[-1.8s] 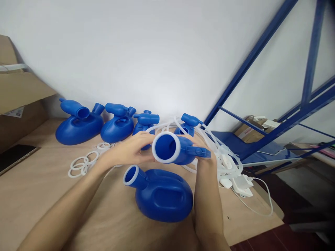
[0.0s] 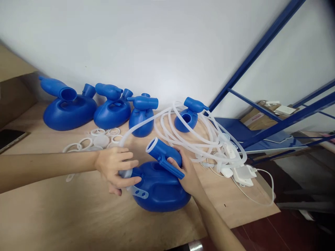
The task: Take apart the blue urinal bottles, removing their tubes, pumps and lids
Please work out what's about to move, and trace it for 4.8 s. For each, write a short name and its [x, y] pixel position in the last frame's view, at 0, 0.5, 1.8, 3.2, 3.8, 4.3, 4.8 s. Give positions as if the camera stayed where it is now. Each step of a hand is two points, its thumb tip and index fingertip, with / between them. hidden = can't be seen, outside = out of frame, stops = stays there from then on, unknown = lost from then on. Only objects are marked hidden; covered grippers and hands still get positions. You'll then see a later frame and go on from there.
blue funnel attachment with handle and white rim: [165, 153] [165, 158] [168, 166] [169, 164] hidden [29, 150] outside
blue urinal bottle: [161, 187] [161, 187] [161, 187] [161, 187] [161, 187] [161, 191] [142, 202]
translucent tube with cap: [144, 123] [140, 133] [141, 132] [138, 135] [121, 134] [129, 142] [135, 149]
left hand: [118, 197]/[131, 183] [133, 175]/[137, 158] [150, 174]/[140, 178] [137, 182]/[145, 169] [60, 222]/[77, 199] [39, 152]/[22, 149] [126, 158]/[125, 153]
right hand: [168, 156]/[169, 149] [169, 154]/[169, 150] [170, 154]/[168, 151] [172, 155]/[172, 148] [97, 229]/[111, 173] [120, 207]/[117, 174] outside/[87, 219]

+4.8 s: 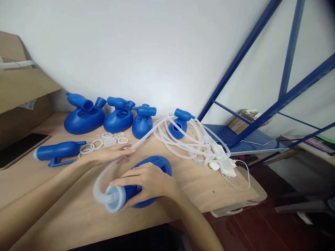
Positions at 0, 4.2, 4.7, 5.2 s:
blue urinal bottle: [147, 181] [174, 171] stops
translucent tube with cap: [140, 142] [117, 89] [112, 77] [125, 105]
blue urinal bottle with funnel on top: [178, 127] [176, 125] [168, 123] [169, 122]
left hand: [133, 150]/[132, 148] [91, 168]/[107, 163] unknown
right hand: [118, 209]/[110, 186] [133, 79]/[137, 79] [121, 66]/[126, 66] [133, 99]/[136, 97]

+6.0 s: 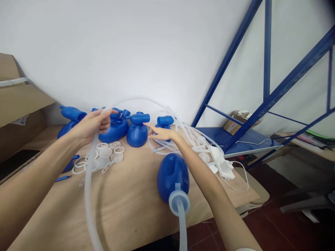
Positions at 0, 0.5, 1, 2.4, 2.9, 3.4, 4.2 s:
blue funnel attachment with handle and white rim: [69, 165] [69, 165] [69, 165] [48, 166] [107, 140] [116, 136] [114, 138]
translucent tube with cap: [107, 110] [88, 66] hidden [124, 135] [137, 127] [144, 118] [142, 120]
blue urinal bottle with funnel on top: [164, 129] [169, 130] [171, 133] [168, 133] stops
left hand: [113, 110]/[118, 114] [70, 71]/[81, 82] unknown
right hand: [148, 137]/[142, 129] [161, 141]/[159, 137] [163, 130]/[159, 123] [185, 151]/[190, 147] [191, 111]/[193, 110] [193, 107]/[194, 109] [187, 106]/[182, 109]

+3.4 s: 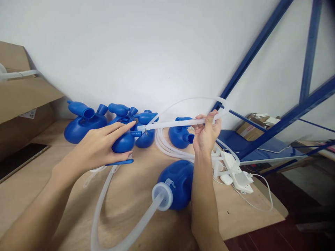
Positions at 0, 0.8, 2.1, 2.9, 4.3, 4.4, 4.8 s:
blue funnel attachment with handle and white rim: [122, 142] [120, 143] [154, 143] [146, 143] [137, 145] [136, 144] [137, 148]
translucent tube with cap: [154, 119] [152, 121] [96, 197] [107, 187] stops
left hand: [132, 149]/[136, 123] [134, 149]/[136, 128] [139, 156]/[138, 128] [128, 153]/[132, 145] [129, 158]/[125, 131] [128, 158]/[124, 130] [128, 162]/[125, 132]
right hand: [215, 109]/[214, 111] [208, 107]/[200, 111] [187, 116]/[183, 122] [182, 124]/[181, 142] [169, 142]/[164, 132] [172, 145]/[167, 133] [171, 147]/[172, 136]

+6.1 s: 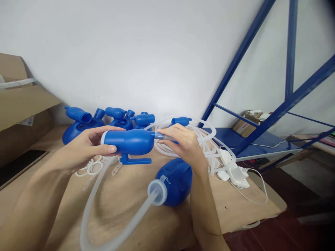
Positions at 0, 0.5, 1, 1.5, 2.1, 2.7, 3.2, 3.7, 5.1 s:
blue funnel attachment with handle and white rim: [130, 142] [129, 141] [130, 141] [124, 143] [125, 143] [158, 134] [157, 129] [154, 133] [144, 160]
translucent tube with cap: [97, 184] [97, 182] [99, 182] [99, 183] [94, 185] [103, 167] [106, 165] [108, 160] [134, 131]
translucent lid with strap: hidden hidden hidden hidden hidden [107, 153] [106, 149] [104, 145] hidden
left hand: [120, 147]/[123, 133] [121, 145]/[123, 130] [124, 152]/[121, 131] [118, 152]/[120, 132] [116, 143]/[118, 132] [102, 151]/[95, 149] unknown
right hand: [159, 140]/[154, 132] [157, 136]/[153, 120] [155, 137]/[152, 124] [151, 138]/[153, 136] [148, 140]/[148, 134] [177, 132]/[173, 127] [175, 130]/[170, 125] [172, 132]/[167, 126] [143, 176]/[136, 145]

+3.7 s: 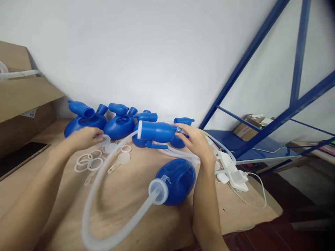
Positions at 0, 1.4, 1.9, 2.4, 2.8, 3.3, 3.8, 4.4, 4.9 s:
blue funnel attachment with handle and white rim: [157, 132] [148, 158] [148, 175] [148, 159] [144, 160] [144, 158] [140, 157] [142, 161] [142, 160]
translucent tube with cap: [111, 156] [139, 129] [133, 132] [91, 206] [86, 223] [86, 221] [82, 223] [84, 227] [83, 227]
translucent lid with strap: [106, 142] hidden [125, 196] [123, 181] [120, 163] [121, 167] [115, 166] [124, 181] [125, 179]
right hand: [176, 132]/[171, 126] [147, 174]/[140, 143] [154, 183]/[139, 164] [148, 171]/[141, 148] [145, 171]/[139, 156] [142, 158]/[135, 144] [142, 164]/[137, 126] [146, 146]/[143, 149] [147, 148]/[146, 150]

